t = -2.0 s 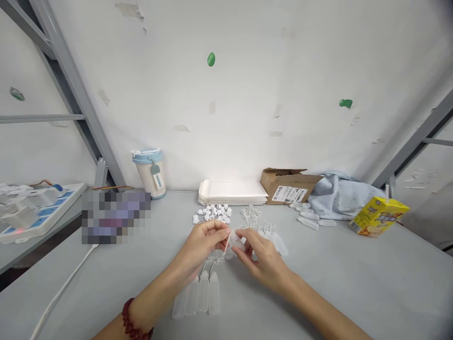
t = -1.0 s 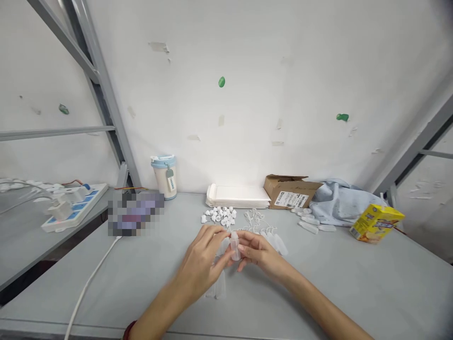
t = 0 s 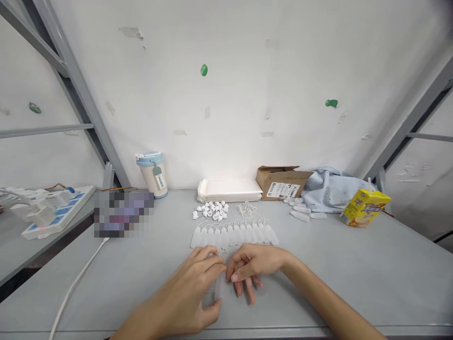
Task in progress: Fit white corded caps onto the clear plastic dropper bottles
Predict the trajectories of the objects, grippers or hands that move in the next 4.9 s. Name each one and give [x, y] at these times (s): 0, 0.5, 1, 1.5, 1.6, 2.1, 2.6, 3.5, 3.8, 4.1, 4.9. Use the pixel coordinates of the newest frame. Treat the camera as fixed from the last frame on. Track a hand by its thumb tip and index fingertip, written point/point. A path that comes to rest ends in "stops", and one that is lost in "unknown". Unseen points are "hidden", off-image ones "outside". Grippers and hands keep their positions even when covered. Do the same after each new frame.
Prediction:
clear plastic dropper bottle: hidden hidden hidden hidden hidden [297, 214] [291, 211] [242, 213] [241, 213] [242, 212] [237, 218]
white corded cap: hidden hidden hidden hidden hidden [241, 207] [237, 198] [233, 201] [235, 203] [236, 205] [232, 214]
left hand: [216, 297]/[230, 285] [217, 292]/[227, 279] [215, 292]/[228, 261] [229, 217]/[233, 218] [231, 211]/[236, 212] [241, 208]/[242, 211] [241, 200]/[243, 202] [237, 197]/[236, 201] [238, 200]/[238, 203] [239, 201]/[240, 205] [234, 214]/[233, 215]
right hand: [230, 282]/[229, 287] [230, 277]/[231, 280] [237, 269]/[237, 272] [277, 205]/[274, 210] [283, 205]/[279, 207] [309, 217]/[303, 211] [294, 214]/[289, 211] [246, 217]/[244, 214] [244, 217]/[243, 214] [245, 216]/[243, 213] [237, 224]/[232, 212]

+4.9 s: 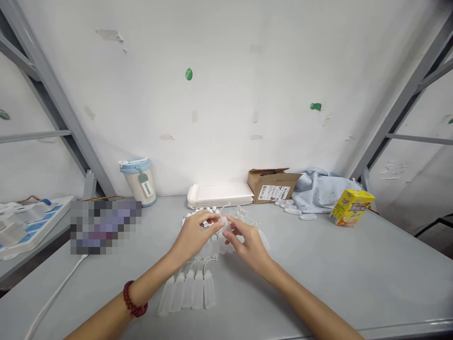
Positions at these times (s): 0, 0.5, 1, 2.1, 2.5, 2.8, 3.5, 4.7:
clear plastic dropper bottle: [227, 225] [226, 239] [224, 294] [219, 288] stops
clear plastic dropper bottle: hidden hidden hidden hidden [307, 212] [305, 217] [241, 216] [240, 218]
white corded cap: [222, 220] [226, 229] [224, 278] [217, 272] stops
left hand: [222, 221]/[222, 222] [226, 249]/[232, 231] [218, 307]/[229, 282] [222, 238]/[225, 233] [233, 218]/[234, 224] [230, 218]/[232, 225] [230, 209]/[232, 214] [238, 212]/[238, 217]
right hand: [226, 232]/[221, 218] [223, 236]/[226, 235] [228, 287]/[241, 292] [264, 209]/[264, 216] [313, 213]/[303, 205] [310, 219]/[303, 215] [242, 220]/[239, 214] [239, 222]/[237, 215]

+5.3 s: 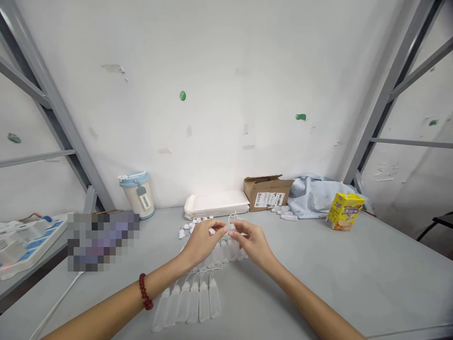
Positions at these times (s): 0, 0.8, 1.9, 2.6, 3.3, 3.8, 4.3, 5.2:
clear plastic dropper bottle: [233, 232] [226, 293] [223, 295] stops
clear plastic dropper bottle: hidden hidden [286, 213] [278, 215] [231, 228] [226, 237] [226, 241] [234, 293]
white corded cap: [229, 228] [225, 278] [220, 279] stops
white corded cap: hidden hidden [235, 220] [239, 218] [227, 224] [223, 232] [226, 229] hidden
left hand: [226, 228]/[229, 229] [224, 309]/[232, 283] [230, 223]/[237, 221] [237, 219]/[240, 221] [223, 223]/[229, 225] [216, 236]/[228, 230] [228, 252]/[232, 230] [235, 305]/[238, 288]
right hand: [229, 231]/[228, 225] [235, 294]/[233, 293] [294, 218]/[287, 211] [278, 219]/[273, 216] [231, 231]/[227, 227] [225, 241]/[221, 228] [228, 236]/[222, 230] [239, 291]/[243, 293]

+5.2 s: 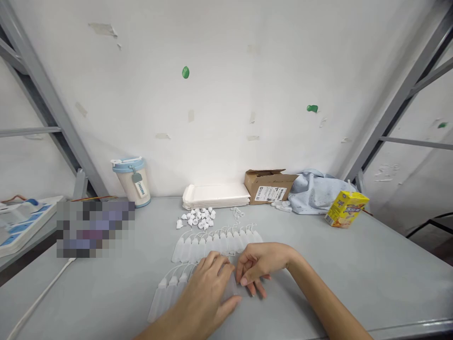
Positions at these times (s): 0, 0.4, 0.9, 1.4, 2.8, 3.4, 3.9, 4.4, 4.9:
clear plastic dropper bottle: hidden hidden hidden [281, 208] [281, 207] [259, 207] [211, 239] [210, 247] [212, 245]
white corded cap: hidden hidden hidden [240, 213] [187, 219] [192, 229] [202, 236] [203, 242] [208, 241]
left hand: [234, 298]/[238, 282] [228, 303]/[236, 277] [220, 228]/[222, 228] [237, 211]/[240, 214] [190, 218]/[191, 221] [193, 224]/[192, 223] [203, 234]/[204, 234] [204, 238]/[200, 242] [207, 240]/[211, 239]
right hand: [240, 286]/[243, 287] [239, 290]/[243, 290] [255, 219]/[256, 226] [288, 213]/[281, 204] [283, 208]/[283, 208] [256, 206]/[260, 207] [211, 242]/[217, 238] [207, 255]/[212, 245] [208, 251]/[212, 239]

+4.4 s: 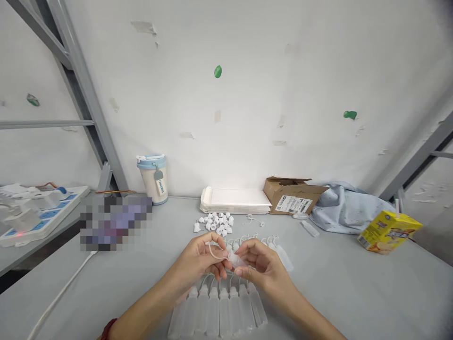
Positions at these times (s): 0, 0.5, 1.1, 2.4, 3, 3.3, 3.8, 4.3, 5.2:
clear plastic dropper bottle: [238, 261] [239, 258] [258, 239] [270, 308] stops
clear plastic dropper bottle: [310, 229] [310, 229] [310, 229] [310, 229] [310, 229] [311, 225] [302, 223] [247, 252] [250, 254]
white corded cap: [229, 254] [234, 253] [255, 231] hidden hidden [262, 288] stops
white corded cap: hidden hidden hidden hidden hidden [260, 221] [255, 223] [238, 246] [247, 248]
left hand: [232, 250]/[225, 253] [235, 252]/[236, 250] [240, 250]/[244, 231] [274, 326]/[270, 310] [267, 268]/[267, 256] [262, 224]/[259, 226] [260, 224]/[260, 231] [236, 246]/[244, 248] [242, 268]/[257, 260]
right hand: [235, 270]/[239, 258] [236, 266]/[238, 252] [253, 237]/[253, 235] [280, 310]/[285, 311] [280, 255]/[289, 265] [311, 223]/[309, 217] [306, 228]/[301, 219] [248, 261]/[242, 245] [249, 258]/[242, 240]

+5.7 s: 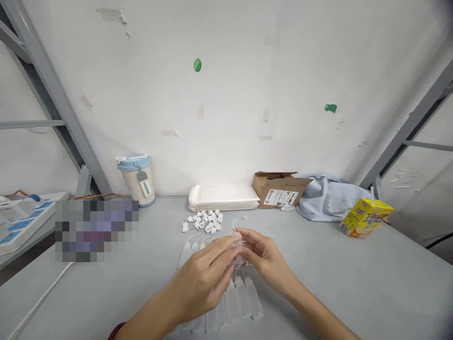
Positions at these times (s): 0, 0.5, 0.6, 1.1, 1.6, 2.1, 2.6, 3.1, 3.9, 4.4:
clear plastic dropper bottle: [238, 247] [241, 250] [242, 252] [273, 307] [267, 303] [265, 304] [263, 299] stops
clear plastic dropper bottle: [288, 208] [288, 208] [288, 208] [288, 208] [288, 208] [288, 208] [288, 208] [290, 210] [291, 211] [235, 223]
white corded cap: [237, 235] [240, 236] [240, 237] hidden hidden hidden [257, 281] stops
white corded cap: [244, 217] [244, 217] [244, 217] [244, 217] [244, 217] [244, 217] [246, 213] [248, 209] [199, 228] [211, 229]
left hand: [228, 266]/[244, 249] [239, 263]/[245, 237] [242, 264]/[249, 242] [275, 328]/[275, 304] [271, 321]/[265, 300] [268, 320]/[263, 300] [244, 225]/[248, 225] [252, 210]/[252, 209] [208, 230]/[203, 225] [211, 230]/[212, 230]
right hand: [237, 247]/[230, 230] [243, 246]/[231, 235] [245, 248]/[231, 242] [275, 298]/[285, 306] [269, 290]/[278, 295] [265, 289]/[276, 296] [274, 219]/[272, 228] [294, 219]/[287, 206] [291, 215]/[289, 211] [237, 226]/[236, 219]

